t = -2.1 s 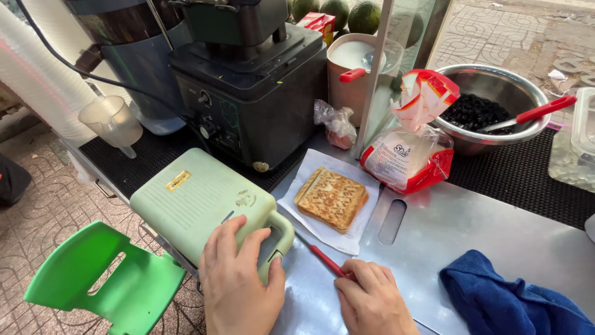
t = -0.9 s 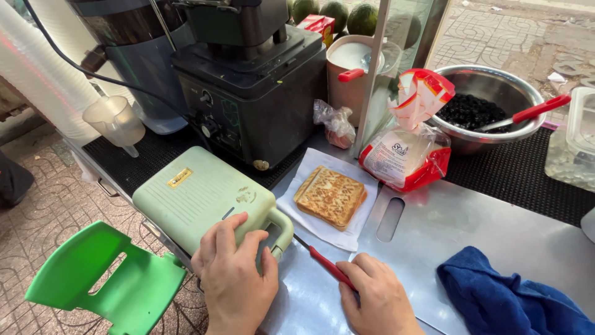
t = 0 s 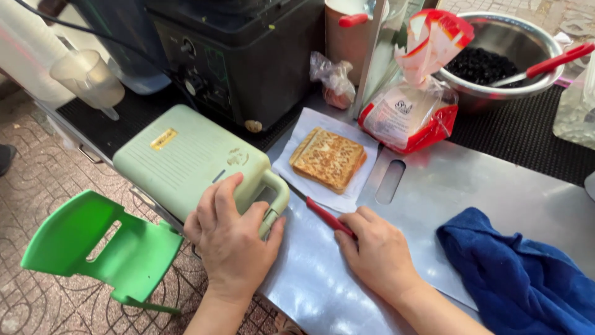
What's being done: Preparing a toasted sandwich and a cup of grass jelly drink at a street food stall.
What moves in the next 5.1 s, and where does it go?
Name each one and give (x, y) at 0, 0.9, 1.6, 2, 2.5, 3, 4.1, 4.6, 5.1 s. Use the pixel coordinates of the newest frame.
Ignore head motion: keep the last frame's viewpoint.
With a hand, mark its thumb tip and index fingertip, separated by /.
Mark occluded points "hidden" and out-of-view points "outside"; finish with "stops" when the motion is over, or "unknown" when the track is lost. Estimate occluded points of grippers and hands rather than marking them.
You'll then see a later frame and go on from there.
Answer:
red-handled knife: (321, 211) (345, 236) (341, 218) (339, 215) (339, 215) (337, 214) (337, 214) (326, 216) (326, 216)
left hand: (281, 222)/(265, 210) (276, 223)/(257, 221) (281, 216)/(264, 214) (282, 216)/(265, 210) (281, 213)/(266, 207) (286, 207)/(271, 179) (283, 206)/(270, 201) (275, 209)/(269, 201) (268, 212)/(269, 200)
right hand: (338, 235)/(342, 225) (371, 254)/(378, 251) (363, 236)/(376, 243) (360, 235)/(371, 242) (358, 235)/(371, 242) (354, 235)/(367, 241) (362, 230)/(366, 240) (365, 233)/(362, 233) (361, 238)/(362, 230)

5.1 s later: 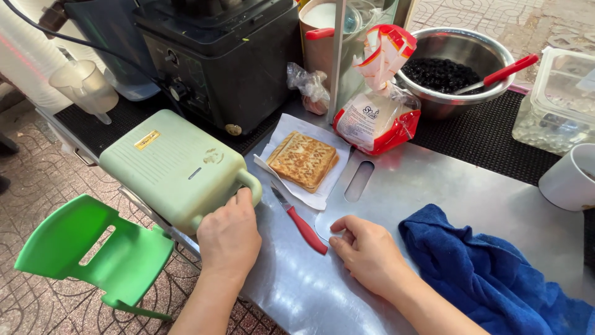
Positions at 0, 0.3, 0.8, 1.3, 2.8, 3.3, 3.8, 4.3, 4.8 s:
red-handled knife: (298, 221) (298, 221) (295, 214) (324, 211) (330, 216) stops
left hand: (244, 216)/(245, 204) (242, 216)/(243, 205) (241, 216)/(242, 204) (243, 214)/(244, 203) (249, 214)/(244, 204) (251, 214)/(243, 204) (252, 213)/(243, 203) (255, 212)/(243, 202) (257, 212)/(245, 200)
right hand: (332, 241)/(334, 233) (331, 239)/(335, 228) (323, 233)/(331, 222) (346, 229)/(356, 223) (354, 235)/(349, 222) stops

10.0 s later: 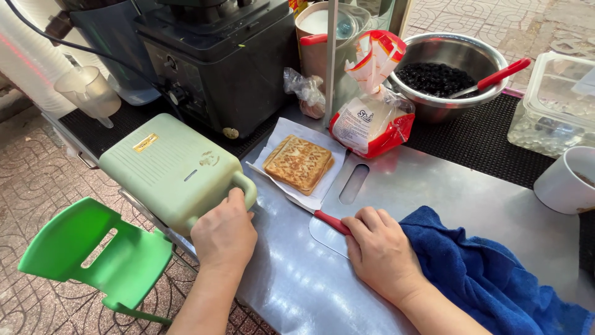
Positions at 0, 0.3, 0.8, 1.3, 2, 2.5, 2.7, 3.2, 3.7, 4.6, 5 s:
red-handled knife: (324, 217) (323, 217) (322, 217) (323, 217) (340, 225) (344, 229) (345, 230) (345, 230) (339, 237) (347, 238) (344, 241)
white paper napkin: (311, 199) (311, 199) (311, 199) (311, 199) (311, 199) (311, 199) (311, 199) (311, 199) (311, 199) (314, 196) (322, 196)
left hand: (252, 215)/(239, 207) (251, 215)/(238, 207) (251, 215)/(239, 208) (252, 213)/(240, 206) (251, 212)/(239, 205) (253, 211)/(241, 205) (252, 211)/(241, 205) (252, 211)/(240, 205) (271, 204)/(263, 184) (314, 170)/(282, 137) (312, 161)/(281, 140)
right hand: (349, 239)/(346, 223) (349, 238)/(345, 223) (349, 238)/(345, 222) (350, 237)/(346, 223) (365, 245)/(357, 229) (372, 248)/(364, 233) (375, 253)/(367, 232) (364, 252)/(367, 234) (365, 254)/(364, 235) (372, 248)/(369, 237) (365, 237)/(361, 225)

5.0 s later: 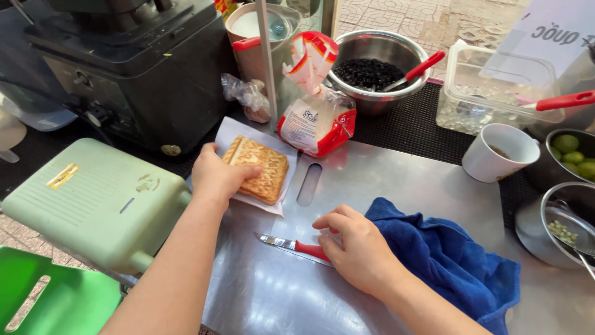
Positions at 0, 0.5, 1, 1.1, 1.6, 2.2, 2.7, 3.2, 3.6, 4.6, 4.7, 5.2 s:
toasted sandwich: (255, 169) (251, 172) (269, 182) (276, 194) (263, 212) (237, 194) (242, 190) (266, 200) (278, 196) (267, 223) (271, 228) (274, 213)
white paper napkin: (274, 203) (252, 147) (309, 210) (317, 212) (316, 205) (320, 197) (327, 178) (334, 184) (328, 190) (330, 228) (330, 226) (333, 210)
left hand: (258, 169)/(222, 150) (246, 161)/(230, 160) (239, 169)/(252, 164) (247, 181)/(261, 178) (237, 202)/(264, 197) (209, 189)/(245, 177) (216, 188)/(249, 175) (243, 194)/(269, 185) (254, 193)/(278, 183) (240, 199)/(272, 182) (242, 202)/(270, 188) (238, 195)/(266, 179)
right hand: (321, 240)/(316, 227) (287, 211)/(281, 196) (315, 176)/(296, 179) (316, 182)/(300, 182) (335, 194)/(323, 197) (350, 206)/(348, 216) (338, 208)/(356, 162) (339, 199)/(367, 164) (343, 202)/(341, 191) (343, 189)/(337, 187) (348, 181)/(342, 179) (344, 200)/(340, 181)

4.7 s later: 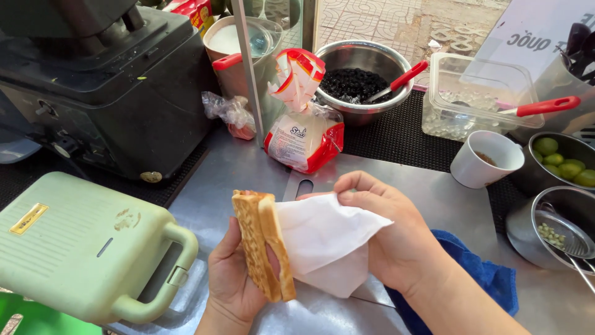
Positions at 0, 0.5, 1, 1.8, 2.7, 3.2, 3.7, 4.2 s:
toasted sandwich: (263, 245) (265, 228) (270, 221) (350, 210) (363, 221) (343, 235) (276, 219) (255, 216)
white paper napkin: (325, 240) (328, 221) (336, 209) (379, 229) (390, 237) (363, 246) (303, 220) (283, 213)
blue cloth: (467, 274) (467, 274) (467, 274) (467, 274) (467, 274) (467, 274) (449, 279) (477, 302)
left hand: (230, 219)/(260, 202) (226, 211)/(255, 192) (238, 216)/(258, 202) (348, 233)/(342, 198) (356, 235)/(352, 209) (334, 240)/(328, 206) (280, 217)/(274, 196) (260, 211)/(246, 196)
right hand: (343, 193)/(337, 191) (339, 212)/(333, 191) (329, 209)/(326, 186) (378, 228)/(392, 194) (385, 238)/(382, 210) (362, 246)/(359, 220) (357, 256)/(367, 223) (350, 309)/(347, 274)

